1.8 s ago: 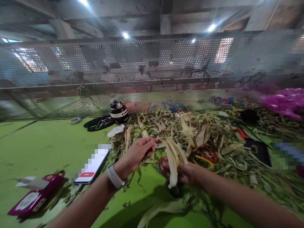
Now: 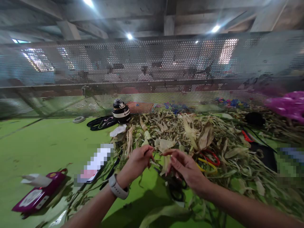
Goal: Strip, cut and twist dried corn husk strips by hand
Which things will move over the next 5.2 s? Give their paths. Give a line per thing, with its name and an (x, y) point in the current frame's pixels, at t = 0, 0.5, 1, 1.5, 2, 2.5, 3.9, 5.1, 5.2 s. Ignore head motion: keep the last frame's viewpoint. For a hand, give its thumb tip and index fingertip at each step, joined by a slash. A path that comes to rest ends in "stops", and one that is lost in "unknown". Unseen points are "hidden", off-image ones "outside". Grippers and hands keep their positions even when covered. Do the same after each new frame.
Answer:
pale corn husk strip: (164, 163) (164, 160) (159, 158) (158, 160) (160, 164) (159, 165) (166, 165) (169, 166) (166, 168)
left hand: (155, 150)/(154, 157) (154, 152)/(156, 157) (153, 148)/(153, 149) (158, 152)/(160, 151) (159, 153)/(159, 152) (159, 153)/(159, 153) (162, 159)/(166, 154) (171, 172)/(171, 172) (167, 163)/(166, 165)
right hand: (170, 160)/(167, 164) (167, 163)/(170, 172) (172, 178)/(173, 180) (157, 161)/(158, 153) (154, 165)/(159, 166) (155, 162)/(160, 164) (163, 149)/(166, 155) (167, 146)/(171, 156) (167, 146)/(170, 156)

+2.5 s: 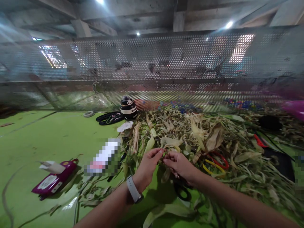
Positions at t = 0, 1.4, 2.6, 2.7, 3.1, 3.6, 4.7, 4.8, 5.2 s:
pale corn husk strip: (165, 163) (172, 163) (176, 165) (172, 166) (170, 164) (168, 168) (174, 175) (175, 177) (176, 180)
left hand: (166, 151)/(165, 151) (168, 157)/(173, 152) (177, 171)/(177, 171) (173, 162)/(172, 163) (166, 152)/(164, 155) (169, 155)/(166, 160) (176, 172)/(171, 181) (176, 173)/(171, 180) (172, 177)/(174, 176)
right hand: (161, 159)/(165, 162) (170, 147)/(173, 154) (174, 145)/(178, 155) (175, 144)/(176, 155) (174, 149)/(176, 154) (167, 162)/(169, 164) (171, 158)/(171, 160) (170, 161)/(171, 162) (178, 172)/(170, 167)

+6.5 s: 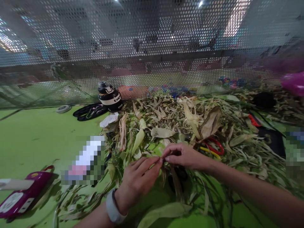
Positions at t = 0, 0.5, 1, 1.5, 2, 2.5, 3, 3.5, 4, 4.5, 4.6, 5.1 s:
pale corn husk strip: (166, 167) (168, 162) (167, 161) (168, 163) (170, 162) (168, 166) (167, 167) (165, 170) (167, 174) (167, 175) (168, 174) (167, 165)
left hand: (157, 168)/(164, 163) (155, 164)/(162, 160) (154, 160)/(158, 158) (159, 173)/(167, 166) (164, 178)/(170, 176) (165, 173)/(162, 181) (163, 167)/(162, 173) (160, 168)/(164, 167) (168, 183)/(167, 187) (163, 174)/(167, 175) (162, 172)/(166, 172) (156, 158)/(160, 156)
right hand: (166, 160)/(163, 160) (169, 156)/(164, 152) (170, 150)/(168, 151) (171, 145)/(172, 148) (170, 143)/(172, 148) (168, 154)/(172, 156) (169, 148)/(171, 152) (171, 165)/(173, 166) (178, 180)/(177, 182) (180, 188)/(178, 191) (180, 188)/(177, 188) (175, 171)/(181, 172)

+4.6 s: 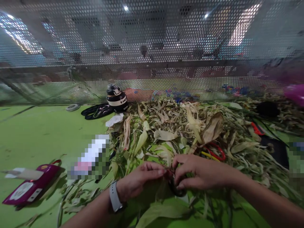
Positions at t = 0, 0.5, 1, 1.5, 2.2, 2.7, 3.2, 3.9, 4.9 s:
pale corn husk strip: (169, 175) (169, 166) (168, 171) (168, 174) (164, 163) (163, 164) (164, 162) (160, 159) (155, 157)
black-handled scissors: (176, 186) (176, 186) (176, 186) (176, 186) (176, 186) (176, 186) (176, 186) (176, 186) (179, 173)
left hand: (164, 172)/(168, 173) (158, 159)/(162, 157) (168, 170)/(169, 171) (168, 173)/(171, 179) (148, 151)/(147, 153) (152, 153)/(151, 153) (157, 155)/(159, 149) (155, 152)/(152, 160) (149, 145)/(151, 150)
right hand: (180, 189)/(177, 189) (176, 171)/(182, 173) (178, 173)/(175, 176) (179, 176)/(175, 180) (179, 165)/(182, 162) (179, 150)/(179, 160) (171, 148)/(179, 161) (180, 138)/(181, 149) (192, 176)/(187, 173)

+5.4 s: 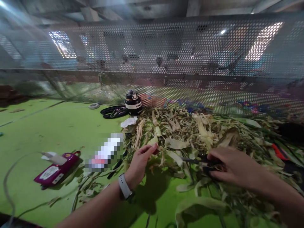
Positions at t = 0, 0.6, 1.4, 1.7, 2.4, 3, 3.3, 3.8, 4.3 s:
black-handled scissors: (202, 163) (197, 163) (181, 167) (179, 166) (181, 174) (181, 173) (180, 173) (180, 173) (182, 166)
right hand: (215, 171)/(212, 165) (196, 172)/(201, 169) (182, 174)/(187, 170) (182, 174)/(186, 169) (183, 181)/(189, 181) (183, 182)/(189, 180) (182, 181)/(188, 179) (183, 181)/(190, 180) (186, 174)/(192, 171)

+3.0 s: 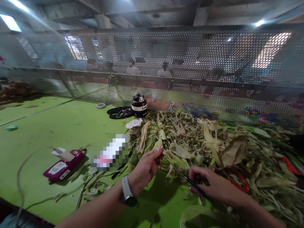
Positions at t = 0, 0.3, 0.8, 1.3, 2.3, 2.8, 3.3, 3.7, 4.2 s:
black-handled scissors: (187, 179) (186, 179) (187, 178) (188, 172) (188, 174) (190, 170) (189, 178) stops
right hand: (188, 189)/(194, 187) (187, 187)/(193, 186) (188, 188)/(195, 188) (191, 180)/(197, 177) (190, 183)/(196, 179) (191, 177)/(197, 177) (188, 187)/(195, 185) stops

